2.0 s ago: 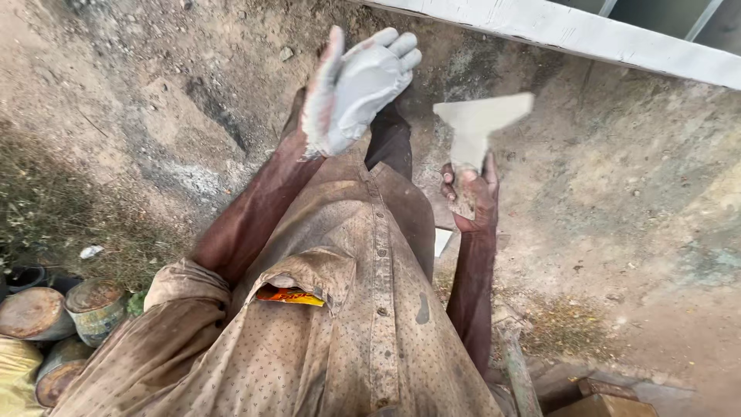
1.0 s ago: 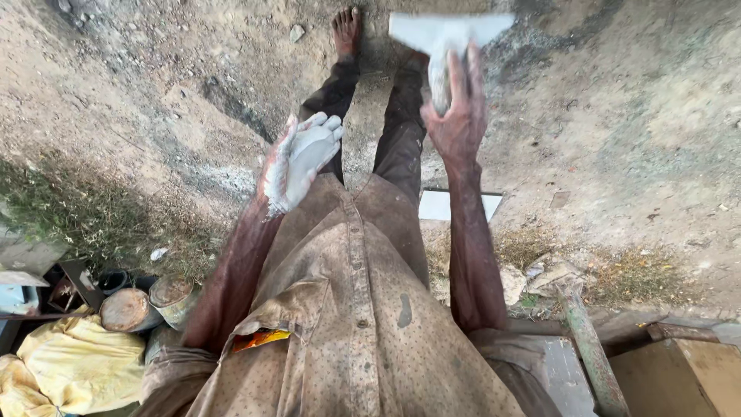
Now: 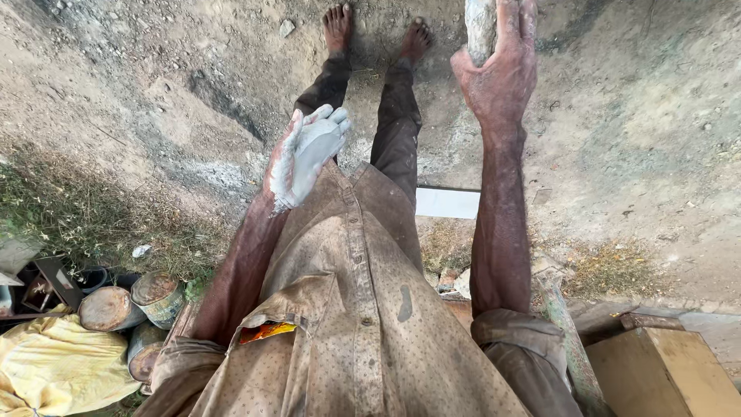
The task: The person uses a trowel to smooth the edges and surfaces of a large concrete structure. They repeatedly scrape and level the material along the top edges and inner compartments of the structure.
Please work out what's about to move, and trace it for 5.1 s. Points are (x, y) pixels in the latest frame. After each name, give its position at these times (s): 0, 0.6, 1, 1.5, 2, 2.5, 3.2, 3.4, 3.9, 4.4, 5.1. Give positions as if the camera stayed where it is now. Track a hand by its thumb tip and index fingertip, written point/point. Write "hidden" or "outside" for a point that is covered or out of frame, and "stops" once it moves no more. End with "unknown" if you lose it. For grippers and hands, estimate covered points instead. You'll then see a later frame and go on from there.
wide T-shaped putty scraper: (480, 14) (451, 71) (468, 15) (442, 99) (523, 17) (514, 13) (513, 30) (509, 29) (526, 33) (507, 27) (579, 22)
lump of grey putty: (315, 148) (317, 147) (314, 147) (319, 144) (324, 150) (339, 147) (340, 145) (340, 145) (357, 144) (345, 146) (356, 145)
left hand: (292, 114)/(328, 109) (300, 107)/(339, 102) (291, 110)/(329, 106) (297, 111)/(335, 109) (309, 113)/(342, 109) (323, 111)/(355, 108) (324, 109)/(356, 106) (323, 109)/(355, 107) (343, 104)/(374, 104) (328, 110)/(359, 107) (345, 109)/(372, 107)
right hand: (469, 54)/outside (449, 117)/(470, 60) (460, 57)/outside (446, 127)/(455, 76) (503, 57)/(555, 8) (494, 69)/(536, 15) (501, 55)/(538, 4) (497, 51)/(535, 2) (508, 90)/(553, 31) (499, 49)/(528, 7) (548, 74)/(605, 19)

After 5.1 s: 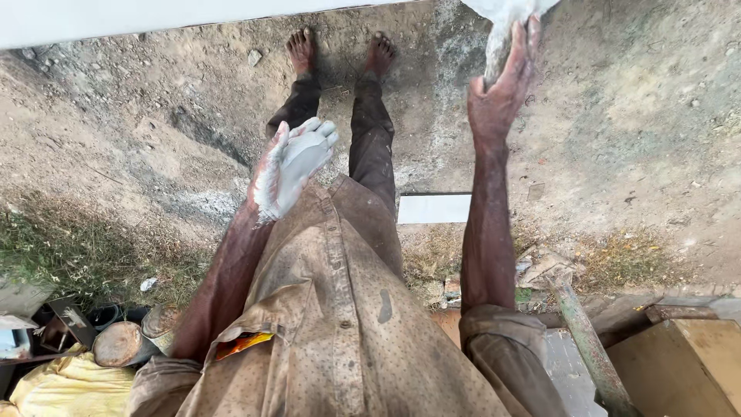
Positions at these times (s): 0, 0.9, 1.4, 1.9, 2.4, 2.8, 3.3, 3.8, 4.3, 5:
wide T-shaped putty scraper: (505, 16) (476, 36) (489, 14) (472, 59) (480, 14) (451, 84) (499, 128) (421, 92) (198, 43) (657, 7)
lump of grey putty: (301, 160) (315, 160) (311, 160) (323, 157) (315, 156) (322, 155) (386, 115) (309, 106) (255, 177) (425, 118)
left hand: (278, 126)/(316, 122) (292, 123)/(329, 120) (288, 125)/(324, 121) (306, 117)/(344, 116) (291, 122)/(328, 118) (296, 118)/(335, 114) (339, 72)/(410, 64) (223, 78)/(302, 37) (196, 164)/(239, 133) (363, 91)/(427, 54)
right hand: (489, 70)/(526, 10) (465, 89)/(486, 37) (485, 45)/outside (460, 101)/(487, 52) (481, 51)/outside (466, 117)/(467, 79) (474, 191)/(472, 146) (445, 146)/(438, 86) (268, 72)/(210, 23) (622, 87)/(647, 25)

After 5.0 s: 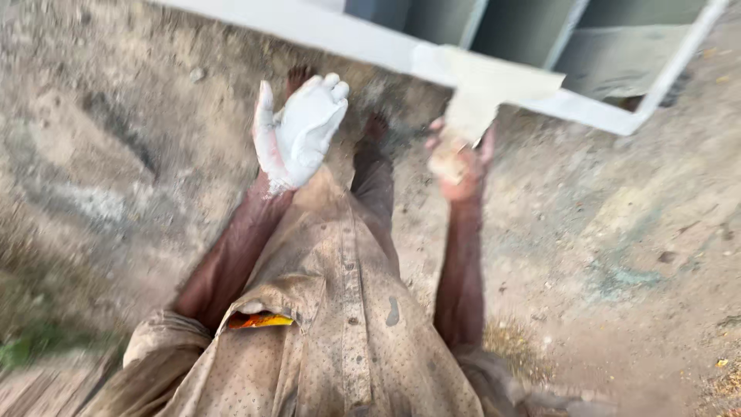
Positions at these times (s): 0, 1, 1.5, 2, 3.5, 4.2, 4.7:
wide T-shaped putty scraper: (475, 104) (475, 132) (411, 162) (469, 171) (465, 127) (426, 85) (425, 80)
lump of grey putty: (308, 127) (478, 84) (415, 117) (491, 132) (319, 153) (287, 194) (292, 191)
left hand: (259, 87)/(316, 78) (473, 46)/outside outside outside (304, 108)/(335, 119) (276, 157)/(302, 168) (284, 156)/(310, 167)
right hand: (456, 152)/(472, 116) (509, 163)/(477, 162) (461, 177)/(376, 145) (467, 231)/(449, 155) (459, 159)/(461, 134) (403, 117)/(433, 91) (406, 118)/(434, 88)

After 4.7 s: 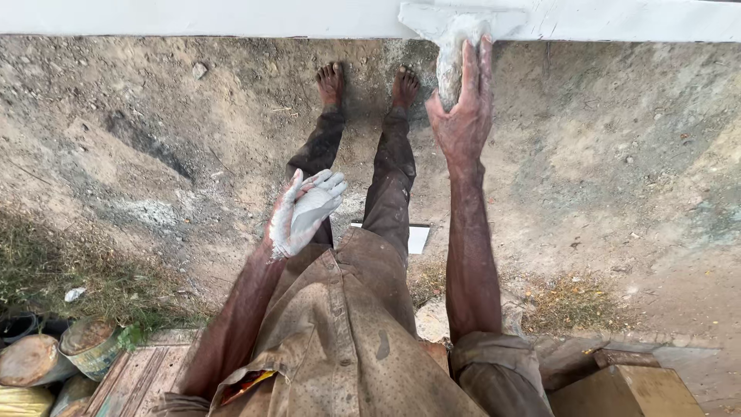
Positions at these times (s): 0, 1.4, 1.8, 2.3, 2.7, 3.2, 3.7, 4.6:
wide T-shaped putty scraper: (459, 35) (472, 58) (451, 38) (466, 101) (514, 64) (506, 72) (486, 89) (492, 61)
lump of grey putty: (313, 208) (330, 205) (322, 206) (330, 198) (326, 207) (338, 207) stops
left hand: (294, 172)/(329, 173) (312, 167)/(345, 168) (305, 166)/(339, 167) (310, 158)/(345, 158) (312, 164)/(344, 166) (327, 168)/(355, 170) (334, 165)/(362, 168) (333, 164)/(360, 167)
right hand: (438, 90)/(472, 46) (446, 119)/(484, 72) (441, 86)/(470, 31) (449, 148)/(477, 105) (489, 106)/(531, 65) (472, 108)/(517, 78) (467, 122)/(500, 81) (475, 103)/(507, 60)

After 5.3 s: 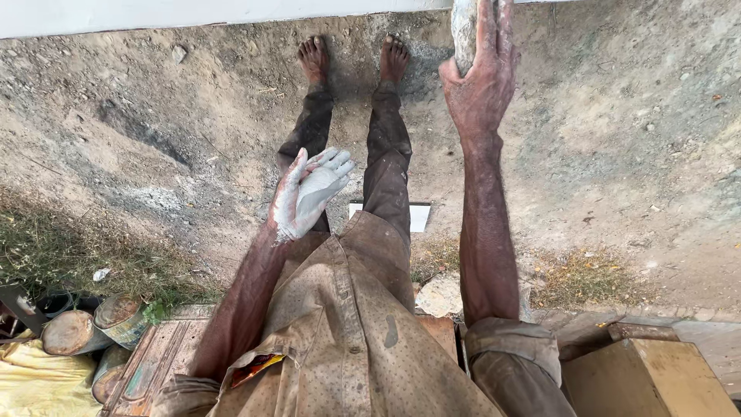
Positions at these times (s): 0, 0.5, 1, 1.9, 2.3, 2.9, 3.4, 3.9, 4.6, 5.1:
wide T-shaped putty scraper: (465, 17) (477, 102) (377, 160) outside (534, 116) (439, 127) (624, 106) (529, 12) (519, 13) (527, 5)
lump of grey putty: (317, 190) (326, 151) (349, 120) (281, 187) (410, 134) (480, 62) (377, 155) (369, 199) (377, 192) (378, 189)
left hand: (299, 150)/(336, 149) (302, 122)/(334, 105) (282, 88)/(347, 49) (224, 162)/(273, 136) (357, 79)/(432, 73) outside/(537, 10) (354, 95)/(393, 102) (353, 160)/(380, 157) (361, 153)/(387, 151) (365, 149)/(392, 145)
right hand: (455, 60)/outside (464, 150)/(475, 107) (388, 215)/(386, 173) (521, 52)/outside (545, 182)/(522, 137) (452, 196)/(459, 131) (618, 152)/(604, 130) (499, 58)/(555, 7) (496, 68)/(542, 6) (511, 50)/outside

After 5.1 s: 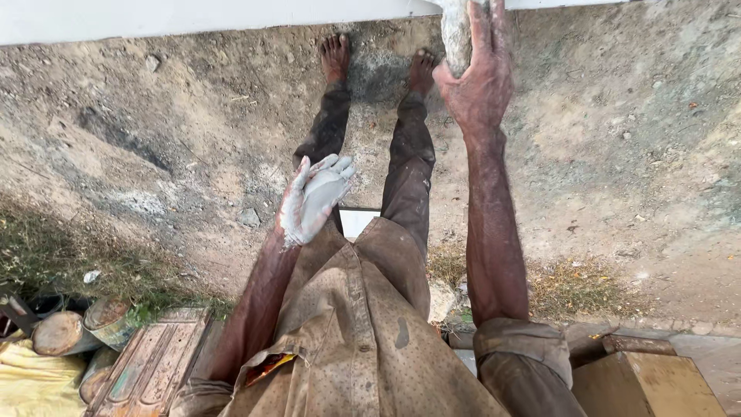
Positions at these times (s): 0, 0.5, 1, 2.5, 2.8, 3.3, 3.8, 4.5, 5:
wide T-shaped putty scraper: (456, 16) (434, 99) (450, 19) (495, 30) (508, 42) (498, 32) (509, 55) (488, 41) (552, 41)
lump of grey putty: (321, 197) (325, 192) (320, 192) (338, 193) (343, 190) (338, 191) (353, 187) (346, 186) (352, 185)
left hand: (303, 157)/(336, 153) (308, 151)/(343, 150) (302, 152)/(335, 151) (323, 153)/(354, 153) (328, 151)/(360, 151) (321, 151)/(353, 150) (341, 149)/(369, 151) (331, 149)/(359, 149) (340, 144)/(369, 146)
right hand: (449, 60)/outside (434, 139)/(447, 93) (441, 70)/(474, 4) (477, 72)/(520, 19) (481, 100)/(517, 49) (489, 61)/(527, 0) (486, 111)/(521, 60) (479, 81)/(509, 27) (529, 82)/(583, 36)

